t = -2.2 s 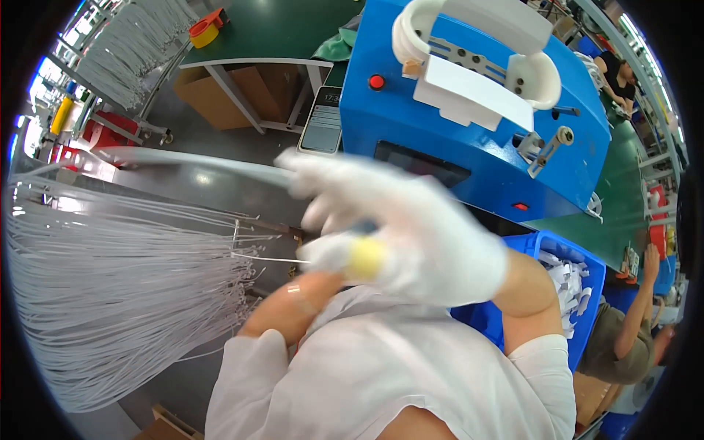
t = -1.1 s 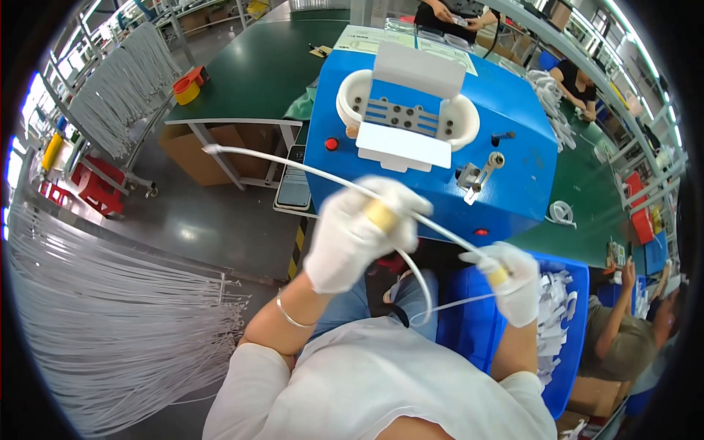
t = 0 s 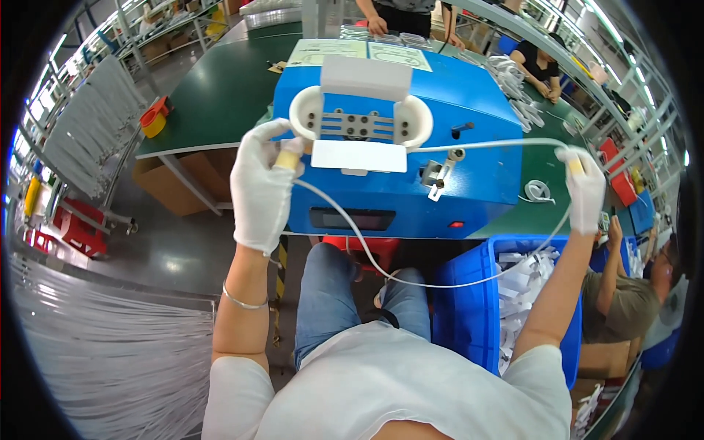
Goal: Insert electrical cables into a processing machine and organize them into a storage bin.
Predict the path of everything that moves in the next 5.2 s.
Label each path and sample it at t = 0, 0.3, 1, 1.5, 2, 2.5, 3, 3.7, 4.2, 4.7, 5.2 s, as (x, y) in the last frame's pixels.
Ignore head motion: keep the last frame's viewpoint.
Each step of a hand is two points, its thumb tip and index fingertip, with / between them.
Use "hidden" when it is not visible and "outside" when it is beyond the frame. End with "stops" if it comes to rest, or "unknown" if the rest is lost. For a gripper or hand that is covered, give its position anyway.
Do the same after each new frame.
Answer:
white electrical cable: (484, 280) (499, 263) (511, 154) (476, 151) (412, 160) (416, 143) (429, 123) (425, 128) (353, 81) (355, 83) (427, 119)
white paper cable holder: (359, 154) (359, 154) (359, 154) (359, 154) (359, 154) (359, 154) (354, 118) (360, 126) stops
left hand: (300, 140)/(288, 124) (250, 181)/(227, 146) (363, 289)/(370, 274) (385, 318)/(395, 304) (391, 309)/(403, 298) (367, 214)/(390, 194) (314, 64)/(329, 61) (339, 92)/(343, 84) (338, 96)/(341, 71) (335, 87)/(337, 76) (292, 127)/(290, 92)
right hand: (566, 156)/(558, 157) (535, 139)/(528, 142) (558, 172)/(553, 179) (551, 176)/(548, 184) (539, 171)/(535, 172) (480, 111)/(481, 108) (415, 40)/(398, 26) (379, 87)/(377, 94) (376, 82)/(369, 72) (370, 79)/(374, 72) (394, 64)/(372, 71)

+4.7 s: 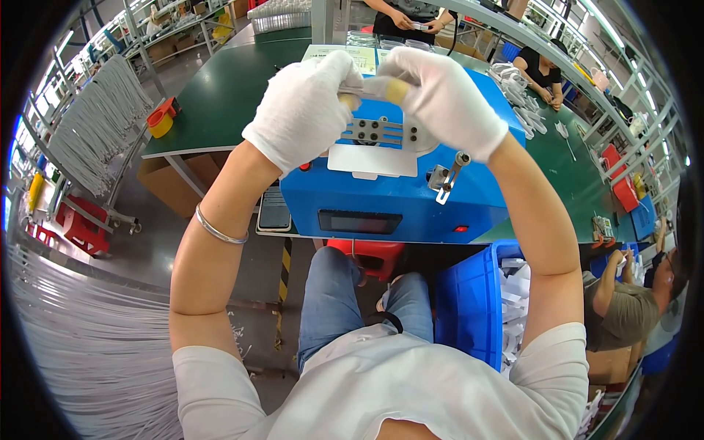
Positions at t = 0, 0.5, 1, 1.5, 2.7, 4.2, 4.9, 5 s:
white electrical cable: (368, 90) (435, 127) (348, 76) (544, 183) stops
white paper cable holder: (373, 132) (373, 127) (375, 144) (544, 177) stops
white paper cable holder: hidden hidden hidden hidden (392, 124) (368, 123) (374, 122) (374, 122)
left hand: (347, 93)/(349, 83) (305, 131)/(304, 97) (367, 202)/(368, 149) (347, 232)/(326, 164) (331, 94)/(329, 77) (362, 160)/(374, 164) (53, 263)/(52, 269) (47, 263)/(48, 267)
right hand: (381, 87)/(385, 80) (404, 73)/(382, 79) (416, 104)/(398, 85) (557, 228)/(557, 220) (452, 136)/(451, 134) (374, 99)/(370, 75) (405, 91)/(384, 63) (411, 99)/(387, 67)

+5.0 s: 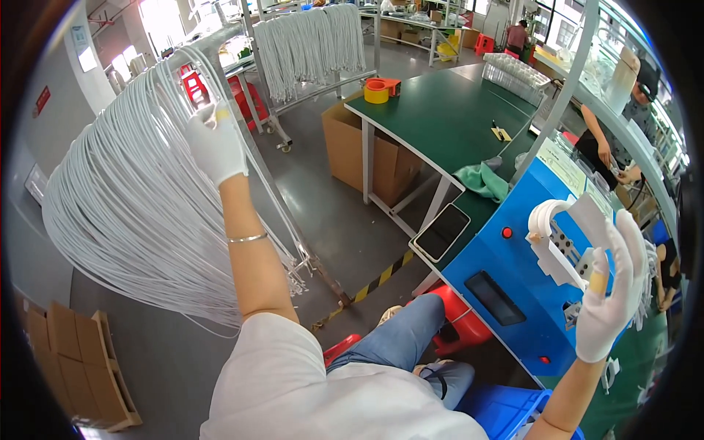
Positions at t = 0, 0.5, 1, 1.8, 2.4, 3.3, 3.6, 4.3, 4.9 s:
white electrical cable: (209, 97) (377, 168) (502, 322) (509, 303) (530, 387) (549, 391) (557, 383) (604, 324) (584, 305)
left hand: (219, 103)/(214, 106) (448, 295)/(457, 288) (375, 232)/(371, 239) (561, 337)/(545, 350) (524, 202)/(522, 208) (526, 230)/(521, 215) (465, 232)/(471, 205) (461, 371)/(466, 370) (434, 372)/(443, 369)
right hand: (604, 252)/(609, 222) (470, 279)/(479, 221) (573, 362)/(558, 348) (534, 378)/(548, 356) (587, 409)/(582, 405) (638, 347)/(634, 345) (637, 343)/(633, 343) (619, 381)/(614, 384) (612, 364)/(604, 370)

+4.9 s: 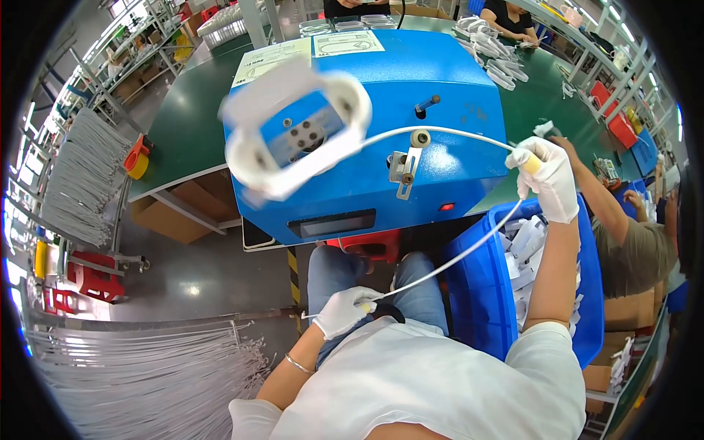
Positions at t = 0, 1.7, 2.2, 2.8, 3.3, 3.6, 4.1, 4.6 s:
white paper cable holder: (297, 130) (303, 129) (308, 130) (311, 130) (309, 130) (313, 126) (318, 132) (525, 151)
white electrical cable: (424, 129) (302, 92) (289, 94) (293, 93) (379, 110) (297, 95) (253, 56) (527, 157)
left hand: (373, 306)/(379, 294) (267, 109)/(269, 97) (271, 104)/(271, 70) (271, 106)/(270, 96) (232, 144)/(234, 119) (233, 188)/(243, 162) (338, 331)/(281, 145) (306, 255)/(281, 186)
right hand: (517, 147)/(516, 158) (340, 95)/(324, 81) (306, 89)/(299, 84) (304, 90)/(304, 81) (304, 73)/(297, 84) (316, 110)/(300, 85) (373, 76)/(351, 71) (541, 183)/(544, 180)

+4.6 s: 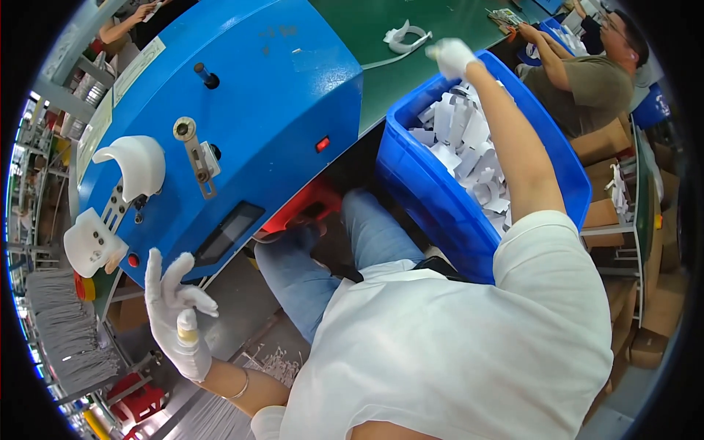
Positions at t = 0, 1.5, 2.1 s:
white paper cable holder: hidden (96, 226) (113, 209)
left hand: (191, 313)/(156, 248) (87, 270)/(63, 251) (63, 250)/(74, 222)
right hand: (437, 60)/(439, 56) (107, 153)/(112, 128) (124, 137)/(131, 124)

